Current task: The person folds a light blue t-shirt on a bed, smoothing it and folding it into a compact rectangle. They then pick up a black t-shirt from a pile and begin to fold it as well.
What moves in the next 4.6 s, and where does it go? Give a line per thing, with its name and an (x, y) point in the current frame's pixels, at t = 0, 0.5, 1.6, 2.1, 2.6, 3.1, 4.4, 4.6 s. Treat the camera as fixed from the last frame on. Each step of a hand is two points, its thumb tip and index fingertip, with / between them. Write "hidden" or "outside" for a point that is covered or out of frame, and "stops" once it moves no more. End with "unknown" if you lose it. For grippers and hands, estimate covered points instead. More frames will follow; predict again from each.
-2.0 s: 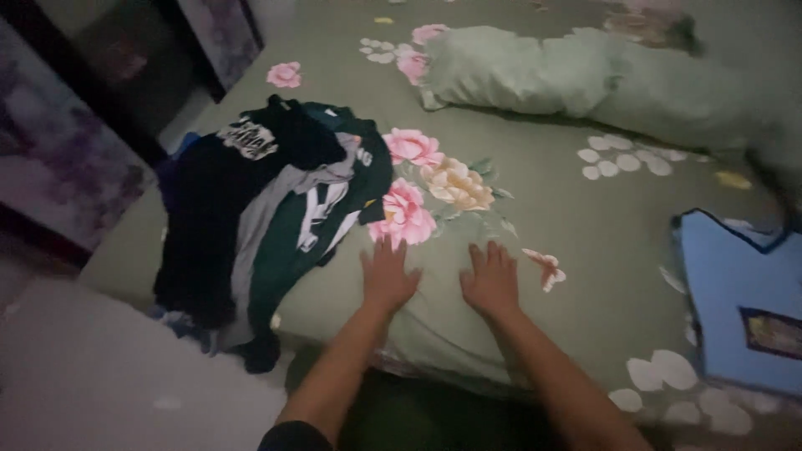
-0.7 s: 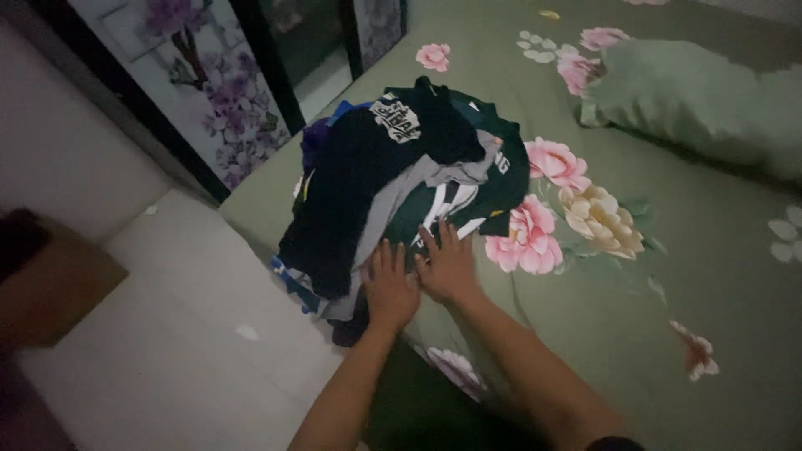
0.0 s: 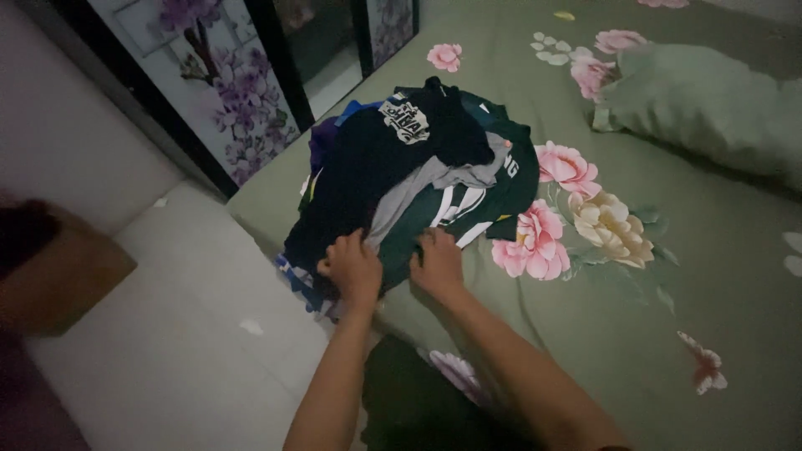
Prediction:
black t-shirt with white logo: (361, 178) (384, 194) (545, 267) (570, 290) (567, 291) (598, 292) (598, 292) (592, 284)
grey garment: (397, 203) (397, 203) (397, 203) (397, 203) (443, 267) (451, 265) (399, 208) (399, 208)
left hand: (365, 247)/(362, 234) (420, 262)/(416, 253) (509, 285)/(482, 267) (511, 295)/(502, 269) (505, 281)/(507, 263) (496, 276)/(498, 257) (452, 248)/(446, 224) (521, 292)/(521, 275)
right hand: (413, 255)/(416, 240) (407, 226)/(420, 229) (632, 301)/(629, 289) (606, 317)/(624, 295) (552, 298)/(546, 279) (557, 264)/(571, 254) (479, 227)/(479, 211) (529, 273)/(538, 249)

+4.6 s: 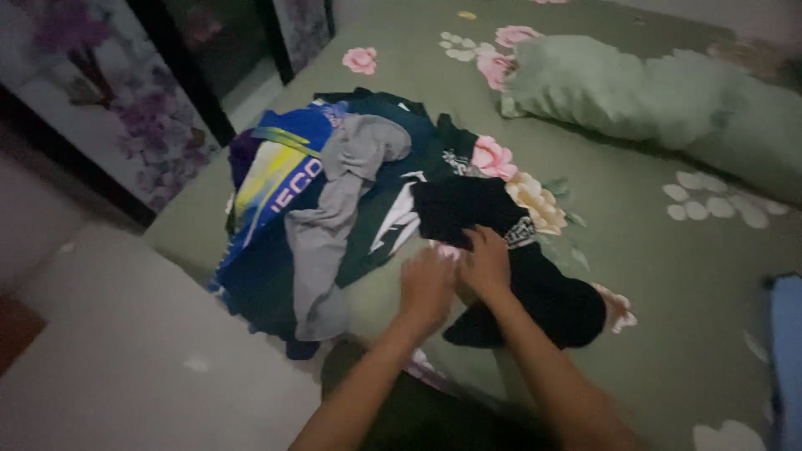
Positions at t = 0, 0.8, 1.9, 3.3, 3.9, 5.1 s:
black t-shirt with white logo: (516, 257) (524, 261) (562, 296) (587, 308) (586, 304) (591, 250)
left hand: (455, 275)/(454, 259) (561, 339)/(551, 313) (540, 319)/(530, 303) (514, 323)/(518, 288) (505, 307)/(511, 275) (522, 269)/(523, 249)
right hand: (463, 256)/(467, 232) (588, 309)/(607, 296) (667, 340)/(679, 331) (637, 368)/(640, 348) (653, 363)/(657, 348) (639, 317)/(647, 298)

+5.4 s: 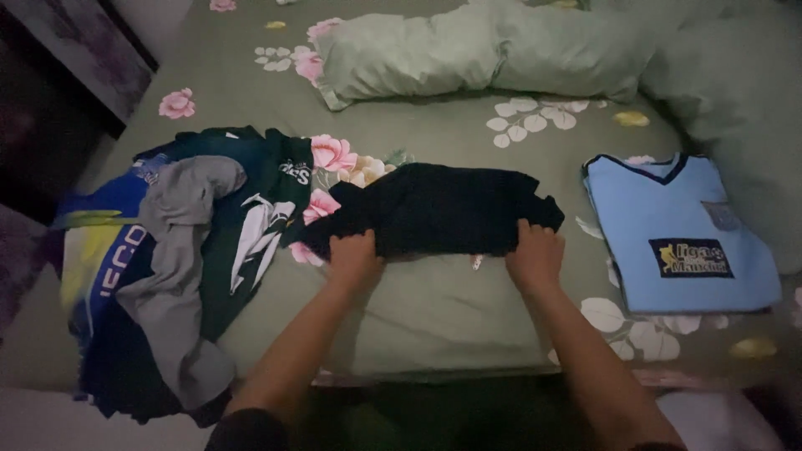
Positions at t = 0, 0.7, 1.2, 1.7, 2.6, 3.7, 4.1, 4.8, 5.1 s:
black t-shirt with white logo: (439, 210) (439, 231) (440, 236) (438, 234) (445, 239) (449, 242) (440, 246) (430, 252) (432, 250)
left hand: (381, 259)/(371, 239) (418, 297)/(418, 275) (450, 308)/(450, 290) (488, 312)/(486, 291) (489, 328)/(486, 318) (374, 280)/(367, 265) (337, 303)/(332, 284) (357, 346)/(345, 334) (309, 287)/(292, 280)
right hand: (512, 252)/(520, 229) (551, 280)/(558, 267) (555, 309)/(571, 288) (565, 286)/(574, 282) (589, 309)/(599, 297) (443, 302)/(443, 278) (410, 311)/(398, 293) (388, 321)/(388, 318) (376, 324)/(371, 311)

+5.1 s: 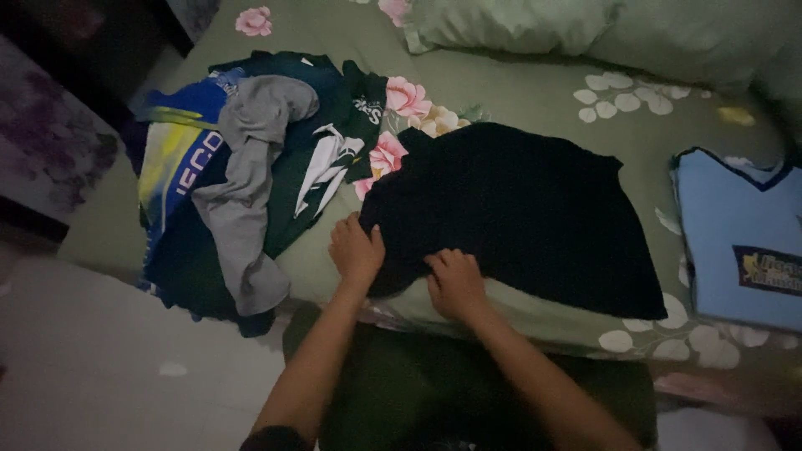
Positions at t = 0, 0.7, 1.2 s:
left hand: (374, 226)/(357, 216) (363, 245)/(348, 239) (391, 211)/(372, 192)
right hand: (431, 275)/(427, 262) (422, 272)/(419, 262) (427, 244)/(427, 227)

